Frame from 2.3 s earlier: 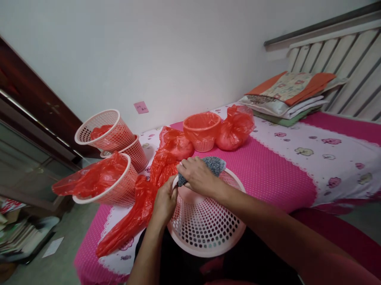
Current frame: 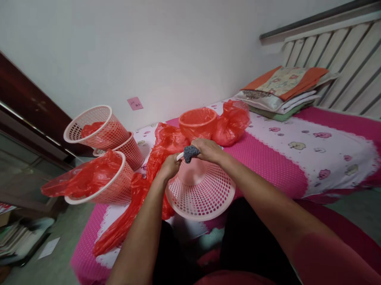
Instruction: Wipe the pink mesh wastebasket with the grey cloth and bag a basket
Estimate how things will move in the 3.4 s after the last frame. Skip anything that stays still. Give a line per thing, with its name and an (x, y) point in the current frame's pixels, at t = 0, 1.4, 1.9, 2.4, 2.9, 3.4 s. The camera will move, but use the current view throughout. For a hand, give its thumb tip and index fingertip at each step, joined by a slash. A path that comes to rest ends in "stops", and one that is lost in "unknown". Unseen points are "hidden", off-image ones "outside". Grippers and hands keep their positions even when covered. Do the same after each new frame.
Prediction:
pink mesh wastebasket: (199, 187) (194, 177) (192, 169) (189, 170) (186, 166) (179, 166)
grey cloth: (191, 153) (221, 185) (215, 188) (221, 169) (223, 180) (229, 173)
left hand: (181, 162)/(187, 162) (179, 157)/(176, 159) (172, 157)/(170, 157) (174, 181)/(162, 171) (200, 189)/(193, 190) (185, 163)/(186, 172)
right hand: (191, 156)/(193, 152) (218, 178)/(217, 179) (216, 181)/(212, 183) (222, 164)/(221, 164) (223, 171)/(218, 175) (235, 165)/(228, 167)

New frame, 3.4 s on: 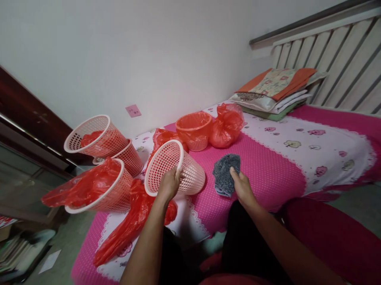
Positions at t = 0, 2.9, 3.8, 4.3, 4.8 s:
pink mesh wastebasket: (176, 169) (178, 163) (182, 160) (183, 160) (183, 166)
grey cloth: (226, 174) hidden (201, 195) (202, 190) (202, 190)
left hand: (182, 167)/(183, 175) (189, 190)/(193, 190) (177, 183)/(180, 174) (205, 271)/(212, 267) (201, 249)/(205, 246)

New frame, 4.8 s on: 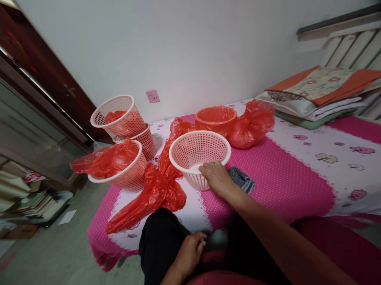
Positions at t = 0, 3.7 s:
pink mesh wastebasket: (199, 158) (202, 168)
red plastic bag: (145, 200) (107, 256)
right hand: (201, 172)/(201, 175) (143, 269)/(128, 272)

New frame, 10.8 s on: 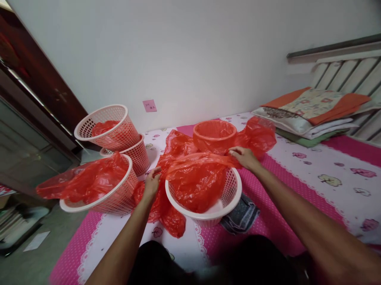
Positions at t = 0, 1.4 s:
red plastic bag: (198, 180) (203, 189)
left hand: (163, 173)/(163, 169) (163, 200)/(166, 197)
right hand: (229, 152)/(227, 153) (251, 204)/(250, 210)

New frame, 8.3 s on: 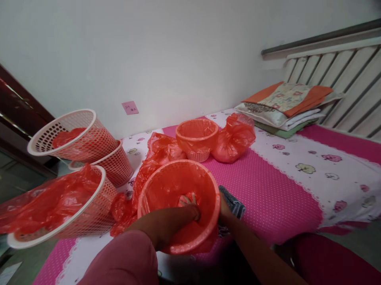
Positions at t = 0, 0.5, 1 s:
right hand: (211, 188)/(207, 195) (224, 188)/(220, 183) (212, 195)/(209, 174)

